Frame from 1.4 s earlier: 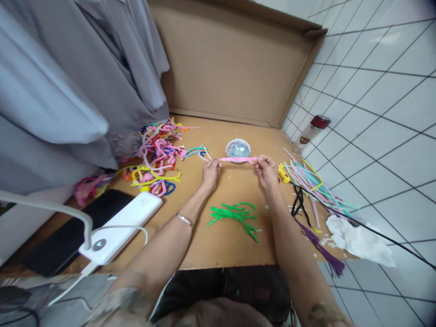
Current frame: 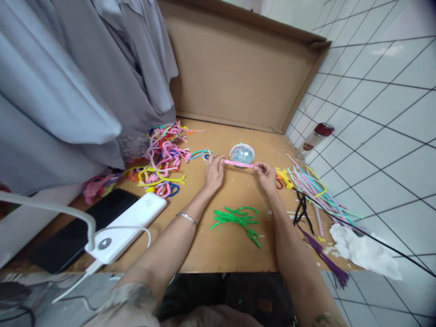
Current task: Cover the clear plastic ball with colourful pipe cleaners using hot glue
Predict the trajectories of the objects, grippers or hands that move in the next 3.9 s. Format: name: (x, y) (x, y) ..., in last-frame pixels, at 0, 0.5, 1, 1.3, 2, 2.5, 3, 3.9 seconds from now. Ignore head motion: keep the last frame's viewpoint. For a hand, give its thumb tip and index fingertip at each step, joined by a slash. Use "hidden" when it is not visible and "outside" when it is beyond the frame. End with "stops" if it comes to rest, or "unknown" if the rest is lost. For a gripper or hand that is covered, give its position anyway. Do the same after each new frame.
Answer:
bunch of short pink pipe cleaners: (239, 164) (240, 163) (246, 144) (244, 145) (240, 154) (240, 157) stops
left hand: (223, 160)/(226, 159) (226, 163)/(226, 163) (232, 142)/(233, 141) (229, 145)/(231, 144) (227, 156)/(229, 155) (227, 160)/(228, 158) (225, 158)/(228, 159) (229, 161)/(226, 165)
right hand: (254, 167)/(254, 167) (256, 165)/(254, 166) (261, 146)/(261, 147) (259, 149)/(257, 151) (253, 160)/(252, 160) (253, 164)/(251, 165) (254, 164)/(250, 165) (257, 162)/(255, 165)

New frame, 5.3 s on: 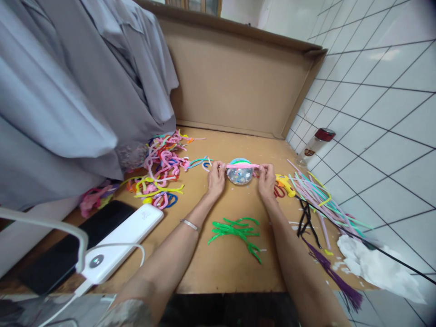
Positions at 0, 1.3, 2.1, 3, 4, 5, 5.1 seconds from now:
left hand: (224, 165)/(223, 169) (230, 175)/(227, 176) (230, 175)/(227, 177) (225, 175)/(227, 174) (233, 173)/(232, 172) (237, 176)/(235, 176) (237, 176)/(234, 175)
right hand: (261, 166)/(260, 169) (256, 170)/(254, 173) (255, 169)/(255, 171) (252, 171)/(254, 174) (261, 171)/(263, 173) stops

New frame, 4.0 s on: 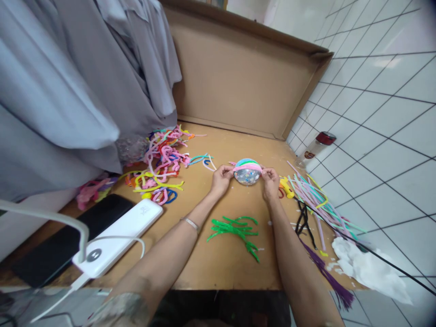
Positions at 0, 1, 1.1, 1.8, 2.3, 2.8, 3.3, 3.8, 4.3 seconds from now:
clear plastic ball with pipe cleaner stripes: (247, 172) (248, 172) (248, 171) (244, 170) (244, 171) (244, 171) (243, 171) (241, 170) (239, 166)
bunch of short pink pipe cleaners: (248, 167) (249, 169) (249, 169) (242, 165) (241, 167) (241, 167) (241, 165) (241, 164) (240, 159)
left hand: (234, 172)/(233, 171) (238, 175)/(235, 175) (237, 175)/(235, 174) (233, 172)/(227, 171) (232, 170)/(227, 171) (232, 170)/(226, 171) (231, 170)/(226, 171) (228, 168)/(225, 166) (207, 163)/(200, 150)
right hand: (262, 171)/(263, 173) (262, 171)/(264, 173) (262, 171)/(264, 173) (256, 172)/(258, 172) (256, 171)/(257, 173) (253, 174)/(257, 175) (253, 173)/(256, 173) (254, 171)/(256, 170) (255, 170)/(256, 171)

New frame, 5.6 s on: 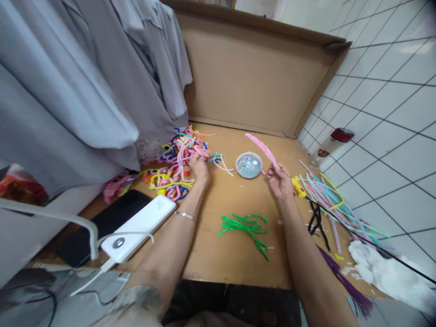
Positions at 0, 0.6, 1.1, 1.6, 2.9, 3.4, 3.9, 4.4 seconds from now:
bunch of short pink pipe cleaners: (262, 147) (242, 177) (227, 222) stops
long pink pipe cleaner: hidden hidden (210, 154) (215, 130) (243, 147) (243, 154) (257, 158) (244, 157)
bent pink pipe cleaner: hidden hidden hidden hidden (227, 168) (211, 141) (202, 154) hidden
pale pink pipe cleaner: hidden hidden hidden hidden (203, 177) (225, 173) (255, 174) (246, 175)
left hand: (205, 158)/(205, 158) (205, 157)/(209, 149) (217, 159)/(218, 149) (204, 150)/(203, 149) (196, 137)/(203, 134) (218, 142)/(220, 145) (197, 143)/(198, 144) unknown
right hand: (274, 167)/(276, 168) (265, 176)/(266, 178) (221, 167)/(222, 171) (217, 128)/(217, 134) (252, 144)/(246, 146) (261, 147)/(260, 147) (281, 144)/(278, 150) (268, 150)/(267, 157)

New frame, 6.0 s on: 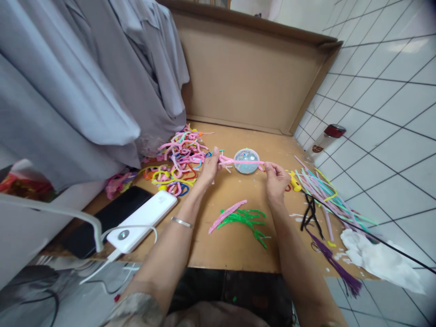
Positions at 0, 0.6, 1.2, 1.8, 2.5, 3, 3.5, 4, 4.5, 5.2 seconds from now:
long pink pipe cleaner: (243, 163) (243, 165) (241, 168) (240, 172) (258, 160) (247, 186) (255, 174) (243, 158) (233, 169) (238, 168)
pale pink pipe cleaner: (225, 163) (231, 163) (236, 186) (228, 193) (255, 186) (228, 188) (172, 136) hidden hidden hidden
right hand: (267, 163)/(264, 166) (254, 176)/(250, 177) (244, 174)/(238, 178) (244, 183)/(238, 185) (265, 177)/(259, 182) (256, 193)/(249, 200) (261, 184)/(255, 189) (249, 167)/(245, 171) (245, 177)/(242, 181) (251, 176)/(247, 182)

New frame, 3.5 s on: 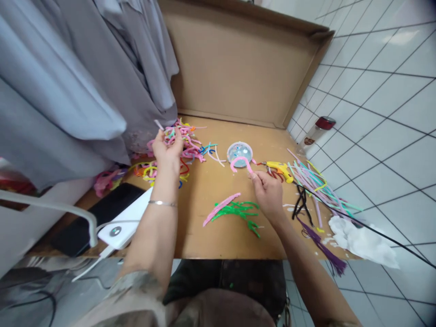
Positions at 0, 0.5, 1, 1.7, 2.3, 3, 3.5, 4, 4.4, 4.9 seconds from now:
long pink pipe cleaner: (247, 165) (235, 150) (226, 162) (232, 161) (231, 162) (237, 164) (228, 169) (239, 161) (235, 163) (234, 164)
left hand: (162, 129)/(165, 127) (230, 146)/(228, 143) (210, 143)/(213, 150) (212, 148)/(217, 153) (215, 149)/(216, 153) (228, 154)/(228, 159) (221, 157)/(221, 160) (221, 159)/(225, 165) (238, 163)/(237, 169) (234, 168)/(235, 172)
right hand: (253, 175)/(248, 180) (242, 159)/(239, 164) (238, 170)/(235, 173) (244, 168)/(241, 174) (243, 169)/(240, 175) (239, 169)/(235, 169) (233, 174)/(232, 178) (244, 167)/(242, 170) (241, 170)/(239, 176) (239, 171)/(238, 177)

